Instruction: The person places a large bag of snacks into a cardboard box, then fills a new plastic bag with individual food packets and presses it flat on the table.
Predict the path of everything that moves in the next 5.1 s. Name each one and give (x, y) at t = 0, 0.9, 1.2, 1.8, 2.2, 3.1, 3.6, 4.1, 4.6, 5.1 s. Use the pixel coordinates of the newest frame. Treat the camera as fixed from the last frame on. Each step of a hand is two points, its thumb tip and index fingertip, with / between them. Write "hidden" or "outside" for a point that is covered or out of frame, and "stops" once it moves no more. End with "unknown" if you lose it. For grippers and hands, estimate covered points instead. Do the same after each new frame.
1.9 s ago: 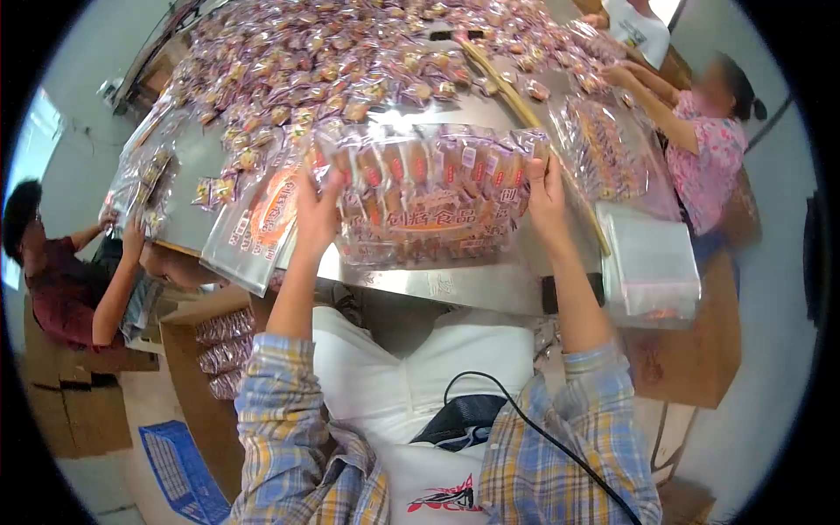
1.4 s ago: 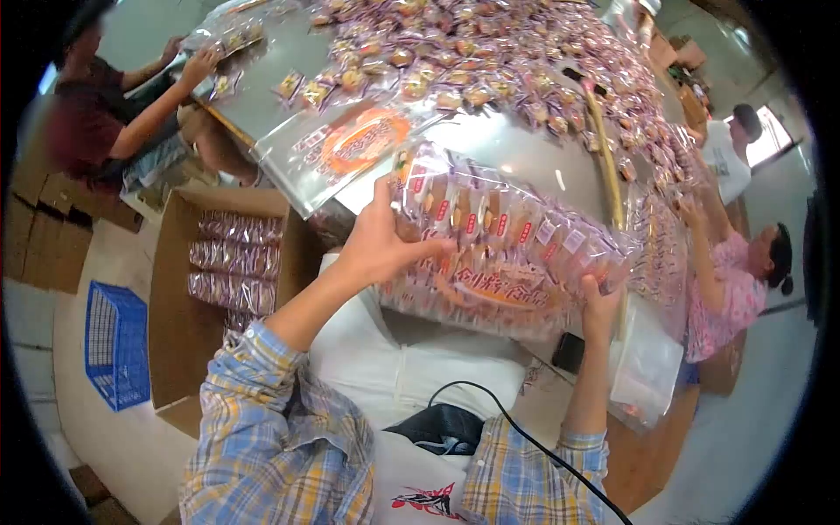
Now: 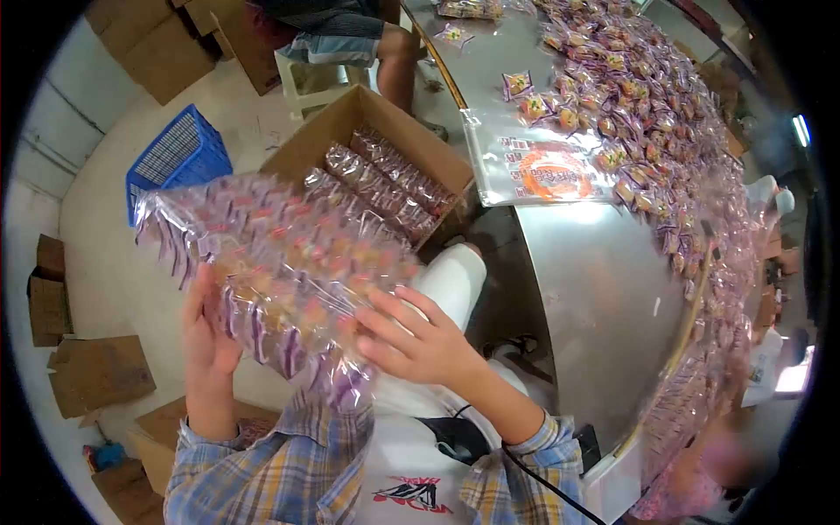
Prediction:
large clear bag filled with snacks: (282, 273) (298, 252) (305, 268) (322, 254) (334, 242) (330, 241) (319, 207) stops
left hand: (196, 268)/(229, 250) (258, 237)/(270, 239) (276, 264)/(283, 267) (324, 234)/(307, 239) (337, 227)/(318, 226) (319, 222)/(298, 230) (542, 231)/(556, 225) (632, 234)/(621, 233) (644, 143)/(630, 143) (581, 44)/(589, 55)
right hand: (370, 345)/(358, 339) (538, 302)/(533, 299) (539, 304)/(534, 302) (539, 304)/(534, 301) (539, 304)/(535, 303) (539, 306)/(547, 276) (394, 265)/(369, 210) (393, 395)/(393, 362) (556, 342)/(516, 342) (572, 343)/(560, 309)

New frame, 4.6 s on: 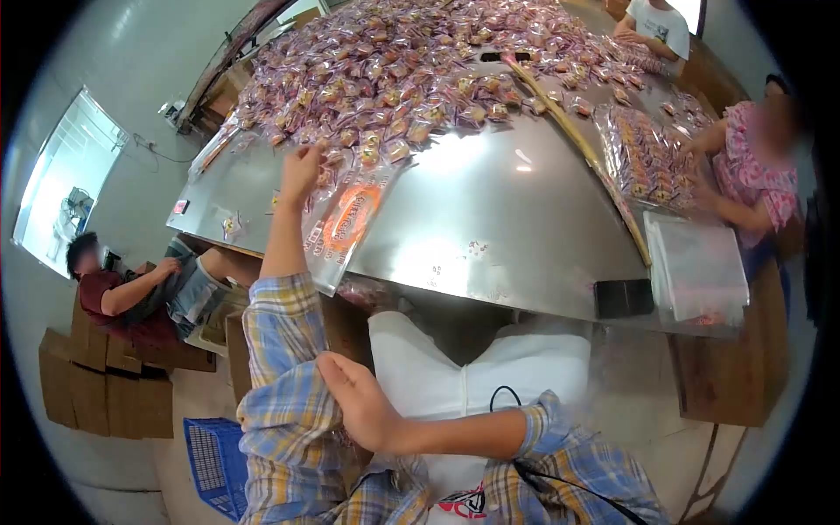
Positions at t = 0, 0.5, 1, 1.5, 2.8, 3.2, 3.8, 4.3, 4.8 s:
clear plastic bag with orange logo: (341, 230) (341, 230) (341, 230) (341, 230) (347, 217) (369, 238) (420, 235) (422, 234) (475, 229)
left hand: (321, 145)/(325, 153) (235, 170)/(242, 169) (276, 115)/(273, 121) (415, 207)/(414, 207) (362, 245)/(354, 236) (322, 249)/(313, 243) (388, 245)/(367, 227) (341, 251)/(328, 232) (396, 256)/(379, 228)
right hand: (312, 361)/(311, 380) (342, 342)/(336, 328) (317, 368)/(308, 383) (331, 353)/(331, 337) (366, 235)/(347, 218) (390, 241)/(395, 239) (458, 226)/(456, 217) (482, 239)/(471, 232) (556, 242)/(563, 236)

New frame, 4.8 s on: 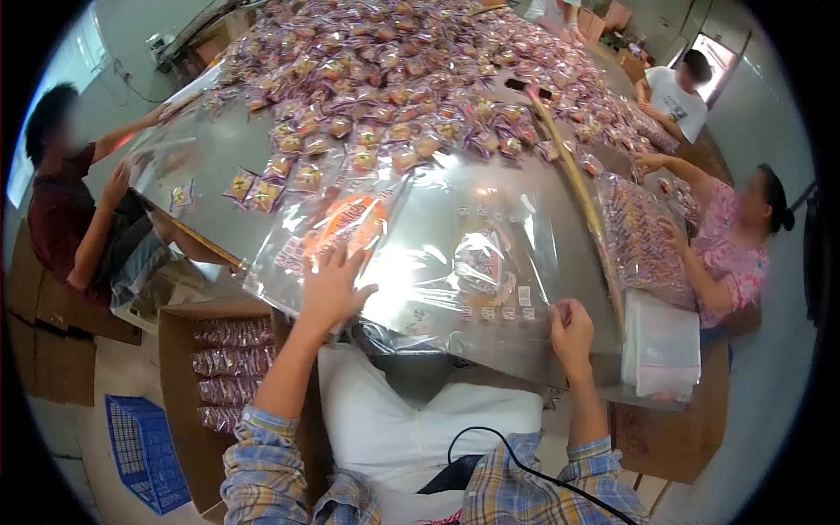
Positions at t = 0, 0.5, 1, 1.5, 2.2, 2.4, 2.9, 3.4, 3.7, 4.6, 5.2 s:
clear plastic bag with orange logo: (459, 269) (481, 283) (466, 279) (466, 279) (466, 279) (466, 279) (463, 267) (473, 260) (473, 259) (490, 282) (484, 267)
left hand: (376, 290)/(360, 251) (432, 327)/(442, 302) (627, 432)/(624, 418) (628, 483)/(612, 480) (563, 474)/(560, 483) (559, 454)/(552, 446) (414, 293)/(406, 266) (410, 290)/(406, 264) (416, 296)/(410, 277) (457, 304)/(449, 293) (456, 309)/(456, 278)
right hand: (552, 310)/(559, 306) (555, 332)/(560, 321) (487, 268)/(487, 264) (527, 230)/(525, 231) (554, 220)/(554, 229) (517, 244)/(523, 233) (500, 286)/(496, 258) (467, 304)/(468, 273) (503, 290)/(509, 267) (528, 301)/(529, 287) (547, 295)/(543, 284)

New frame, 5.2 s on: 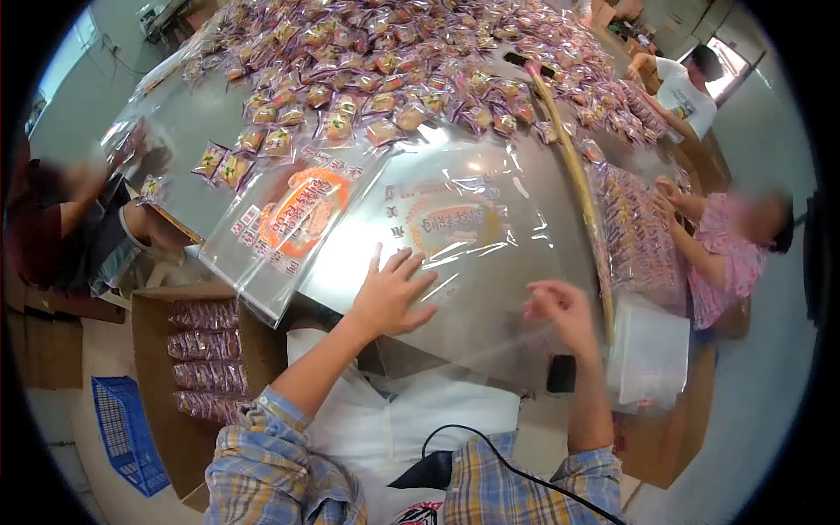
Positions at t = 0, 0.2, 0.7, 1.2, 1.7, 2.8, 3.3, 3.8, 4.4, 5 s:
clear plastic bag with orange logo: (466, 256) (460, 252) (427, 247) (437, 255) (458, 259) (453, 250) (457, 252) (451, 254) (462, 249) (474, 255)
handful of purple snack packets: hidden hidden (420, 100) (442, 107) (518, 142) (513, 140) (509, 138) (518, 143) (613, 224) (523, 361)
left hand: (431, 304)/(433, 269) (429, 296)/(429, 273) (425, 289)/(427, 269) (424, 284)/(428, 265) (424, 287)/(429, 270) (422, 280)/(427, 264) (415, 283)/(417, 273) (418, 277)/(416, 259) (431, 310)/(429, 295) (447, 327)/(444, 318)
right hand: (533, 297)/(529, 283) (496, 162)/(519, 138) (393, 132)/(411, 95) (429, 123)/(448, 88) (508, 135)/(530, 104) (503, 158)/(513, 117) (495, 143)/(519, 116) (510, 148)/(530, 117) (595, 235)/(615, 207) (514, 372)/(520, 343)

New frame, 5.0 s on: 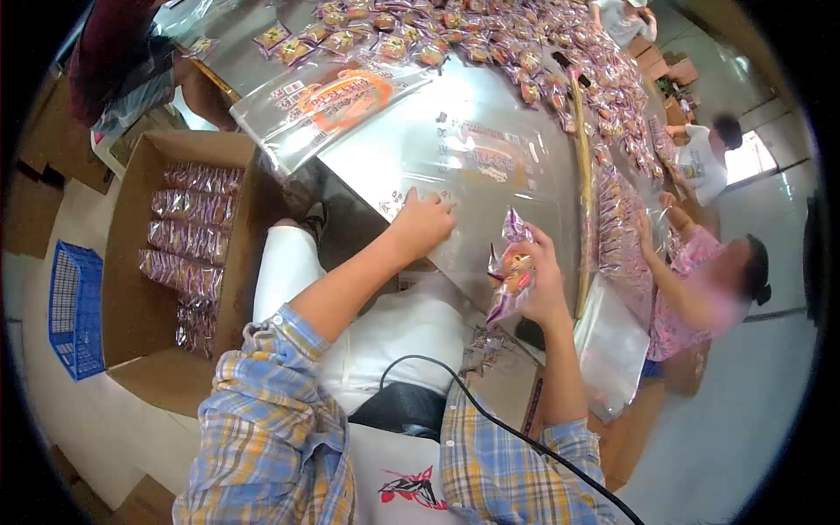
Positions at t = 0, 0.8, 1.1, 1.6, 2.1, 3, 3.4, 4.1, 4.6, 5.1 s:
clear plastic bag with orange logo: (479, 190) (483, 198) (490, 202) (489, 200) (490, 196) (480, 198) (478, 200) (485, 209) (489, 216) (474, 205)
handful of purple snack packets: (513, 266) (520, 302) (498, 302) (495, 303) (495, 300) (574, 276) (491, 271) (483, 229) (482, 194) (464, 178)
left hand: (442, 234)/(441, 226) (460, 234)/(463, 234) (458, 254)/(458, 237) (439, 240)/(438, 233) (442, 207)/(454, 200) (437, 231)/(474, 197) (424, 236)/(456, 198) (445, 234)/(486, 198) (465, 285)/(518, 265) (423, 259)/(409, 199)
right hand: (499, 283)/(513, 249) (509, 321)/(515, 280) (497, 323)/(495, 280) (500, 329)/(490, 282) (497, 331)/(489, 280) (588, 270)/(567, 221) (472, 299)/(480, 252) (479, 241)/(491, 191) (480, 195)/(514, 158) (466, 191)/(485, 149)

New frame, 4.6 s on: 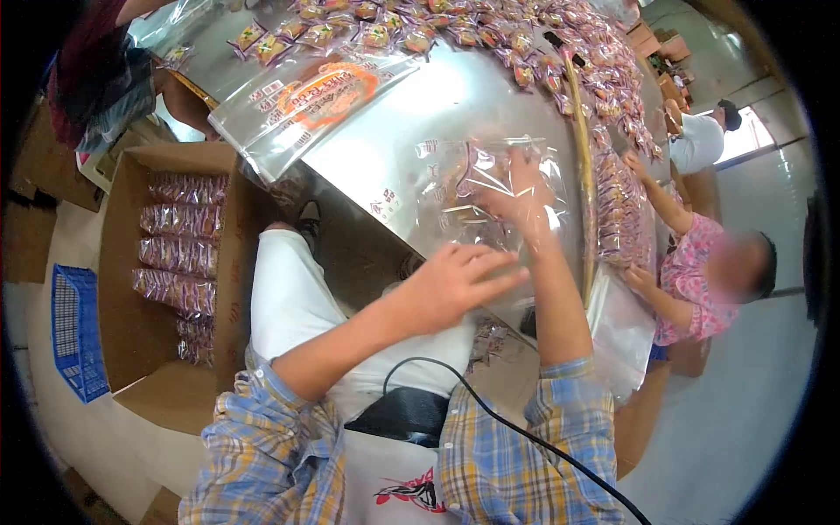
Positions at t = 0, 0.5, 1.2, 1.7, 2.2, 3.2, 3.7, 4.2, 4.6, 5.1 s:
clear plastic bag with orange logo: (488, 214) (471, 201) (479, 193) (471, 192) (473, 201) (485, 185) (487, 187) (479, 184) (467, 184) (471, 174)
handful of purple snack packets: (479, 188) (459, 173) (489, 183) (471, 180) (481, 183) (489, 166) (482, 163) (467, 167) (458, 159) (444, 156)
left hand: (466, 291)/(521, 269) (420, 263)/(401, 202) (428, 273)/(450, 250) (425, 270)/(436, 250) (430, 273)/(438, 257) (442, 242)/(448, 220) (439, 243)/(449, 226) (437, 245)/(447, 214) (412, 207)/(381, 174) (426, 139)/(426, 144)
right hand: (478, 190)/(511, 148) (462, 185)/(480, 141) (488, 244)/(491, 209) (419, 180)/(439, 152) (449, 186)/(471, 177) (450, 136)/(472, 120) (444, 124)/(463, 132) (425, 159)/(442, 143) (410, 149)/(437, 132) (406, 152)/(429, 133)

